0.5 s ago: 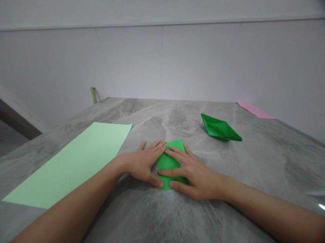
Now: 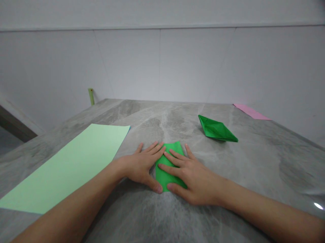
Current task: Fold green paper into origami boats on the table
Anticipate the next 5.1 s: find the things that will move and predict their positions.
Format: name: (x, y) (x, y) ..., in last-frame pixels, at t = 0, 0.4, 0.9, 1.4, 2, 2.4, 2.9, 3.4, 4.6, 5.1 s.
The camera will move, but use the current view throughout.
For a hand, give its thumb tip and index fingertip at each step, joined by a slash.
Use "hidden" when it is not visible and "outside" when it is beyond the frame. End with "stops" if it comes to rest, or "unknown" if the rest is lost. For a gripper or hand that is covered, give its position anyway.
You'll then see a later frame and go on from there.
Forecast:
left hand: (162, 190)/(166, 148) (162, 190)/(166, 148) (160, 191)/(167, 149) (161, 157)/(175, 147) (159, 147)/(159, 144) (157, 153)/(160, 139) (159, 162)/(158, 137) (159, 162)/(158, 137) (166, 164)/(174, 150) (181, 182)/(178, 153)
right hand: (169, 188)/(158, 166) (172, 183)/(173, 166) (176, 182)/(182, 178) (175, 180)/(180, 174) (170, 190)/(176, 170) (170, 189)/(175, 169) (173, 186)/(177, 167) (173, 186)/(176, 169) (172, 185)/(173, 172) (185, 180)/(176, 165)

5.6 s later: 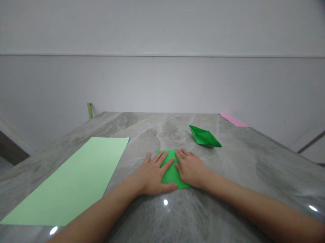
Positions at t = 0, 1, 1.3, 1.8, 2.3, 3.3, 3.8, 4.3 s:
left hand: (179, 189)/(174, 160) (177, 170)/(177, 155) (177, 168)/(177, 154) (177, 166)/(177, 154) (179, 167)/(178, 154) (191, 182)/(182, 157) (174, 179)/(180, 170) (175, 178)/(179, 170)
right hand: (176, 164)/(175, 154) (178, 163)/(175, 152) (178, 162)/(176, 151) (177, 160)/(176, 151) (179, 161)/(177, 157) (200, 202)/(192, 199) (189, 191)/(184, 189) (185, 191)/(182, 189)

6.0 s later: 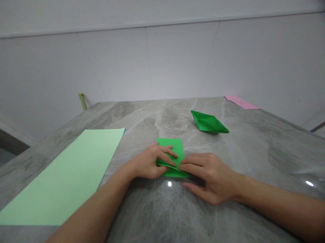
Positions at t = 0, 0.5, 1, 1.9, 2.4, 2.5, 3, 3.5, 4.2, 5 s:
folded bright green paper sheet: (171, 158) (181, 143) (182, 173) (182, 191) (183, 194) (183, 194) (181, 163) (177, 163) (187, 177) (186, 202)
left hand: (165, 168)/(179, 169) (173, 153)/(175, 150) (176, 153)/(170, 159) (178, 159)/(175, 167) (179, 160)/(177, 167) (179, 159)/(177, 166) (169, 138)/(166, 147) (168, 138)/(167, 144) (175, 152)/(171, 157) (179, 159)/(173, 164)
right hand: (186, 182)/(178, 174) (195, 146)/(194, 149) (190, 143)/(198, 159) (181, 156)/(193, 168) (179, 158)/(184, 168) (180, 158)/(184, 167) (193, 137)/(193, 148) (190, 138)/(192, 150) (188, 143)/(191, 154) (181, 163)/(192, 173)

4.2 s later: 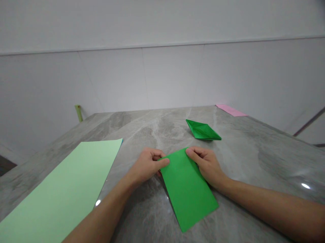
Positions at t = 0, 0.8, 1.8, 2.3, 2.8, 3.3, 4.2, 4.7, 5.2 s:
folded bright green paper sheet: (186, 187) (187, 214) (157, 187) (165, 174) (175, 206) (186, 220) (183, 218) (182, 217) (187, 211)
left hand: (173, 162)/(169, 168) (177, 168)/(172, 174) (145, 145)/(139, 153) (159, 150)/(156, 157) (179, 173)/(164, 179) (185, 181)/(166, 187) unknown
right hand: (185, 152)/(188, 163) (179, 173)/(191, 182) (186, 173)/(191, 190) (184, 167)/(193, 183) (178, 171)/(186, 177) (178, 183)/(193, 189) (189, 165)/(199, 180) (175, 169)/(181, 176) (176, 169)/(181, 175)

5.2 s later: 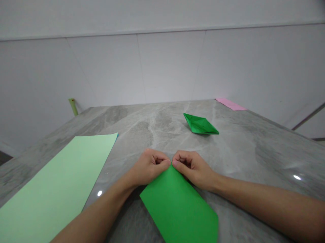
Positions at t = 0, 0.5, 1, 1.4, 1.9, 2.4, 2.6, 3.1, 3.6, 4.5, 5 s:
folded bright green paper sheet: (179, 205) (166, 193) (137, 182) (164, 169) (167, 179) (172, 177) (168, 158) (174, 159) (182, 157) (176, 159) (182, 164)
left hand: (174, 163)/(162, 173) (158, 149)/(145, 159) (134, 139)/(127, 148) (161, 148)/(159, 150) (162, 155)/(155, 164) (160, 144)/(161, 147) (154, 139)/(153, 139) (160, 152)/(158, 161) (160, 169)/(167, 162) (162, 163)/(164, 163) (164, 172)/(171, 170)
right hand: (170, 163)/(175, 169) (171, 164)/(177, 171) (177, 157)/(179, 167) (176, 150)/(181, 157) (182, 145)/(188, 159) (176, 151)/(176, 155) (178, 147)/(178, 138) (169, 170)/(171, 163) (179, 162)/(172, 162) (172, 163)/(176, 167) (178, 152)/(185, 162)

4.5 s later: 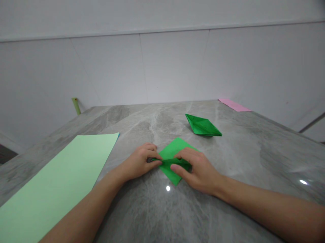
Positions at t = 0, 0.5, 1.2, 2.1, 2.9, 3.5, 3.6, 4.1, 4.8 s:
folded bright green paper sheet: (177, 160) (184, 166) (188, 171) (189, 175) (189, 175) (189, 174) stops
left hand: (162, 164)/(165, 164) (165, 174)/(171, 172) (166, 189)/(179, 169) (165, 187)/(173, 155) (172, 194)/(174, 153) (175, 196)/(171, 155) (174, 195)/(170, 154) (177, 193)/(176, 176) (177, 194)/(174, 165)
right hand: (173, 164)/(177, 168) (179, 154)/(186, 164) (179, 155)/(184, 164) (177, 158)/(180, 165) (176, 158)/(177, 164) (175, 158)/(178, 162) (175, 158)/(178, 162) stops

